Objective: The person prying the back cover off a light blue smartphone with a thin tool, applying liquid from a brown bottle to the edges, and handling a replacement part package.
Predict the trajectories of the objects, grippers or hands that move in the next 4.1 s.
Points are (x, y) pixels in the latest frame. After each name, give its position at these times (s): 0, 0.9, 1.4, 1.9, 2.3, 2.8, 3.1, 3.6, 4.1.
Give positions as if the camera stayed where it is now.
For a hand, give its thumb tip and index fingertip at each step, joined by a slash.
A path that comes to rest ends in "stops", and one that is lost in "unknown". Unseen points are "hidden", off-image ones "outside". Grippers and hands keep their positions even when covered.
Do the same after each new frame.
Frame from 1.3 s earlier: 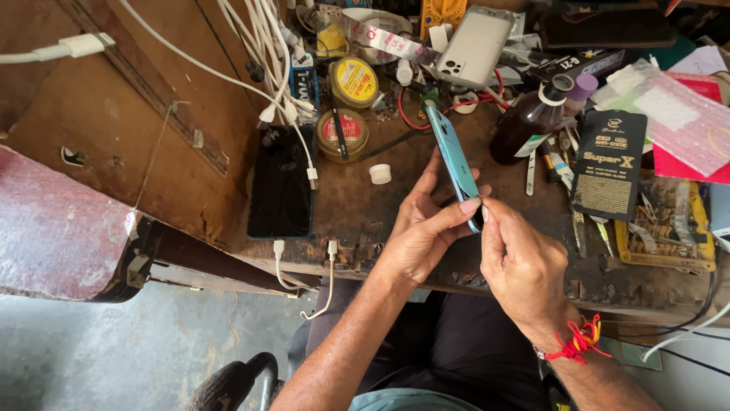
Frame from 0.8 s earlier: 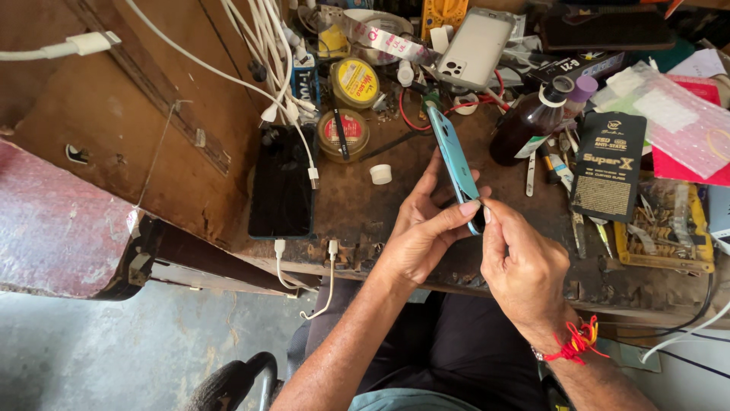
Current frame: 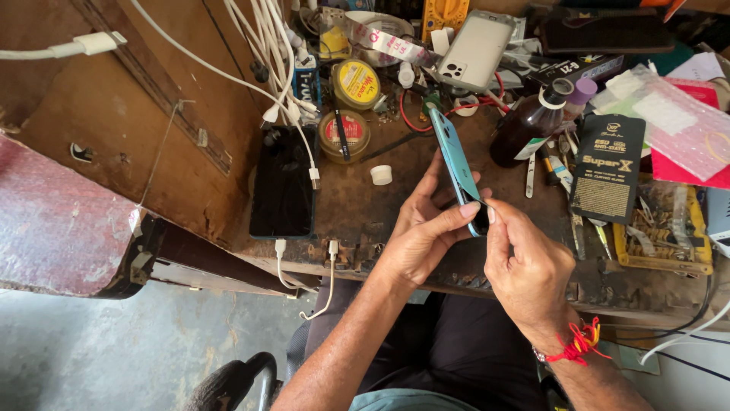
left hand: (469, 211)/(445, 147) (470, 198)/(449, 146) (476, 206)/(453, 147) (463, 192)/(447, 151) (456, 190)/(456, 163) (453, 188)/(458, 165) (457, 185)/(453, 164) (471, 196)/(446, 152) (478, 206)/(427, 137)
right hand: (492, 212)/(493, 198) (495, 223)/(501, 196) (493, 220)/(488, 191) (495, 219)/(488, 189) (497, 226)/(487, 188) (495, 216)/(491, 195) (494, 211)/(492, 192) (492, 216)/(491, 196) (489, 221)/(491, 208)

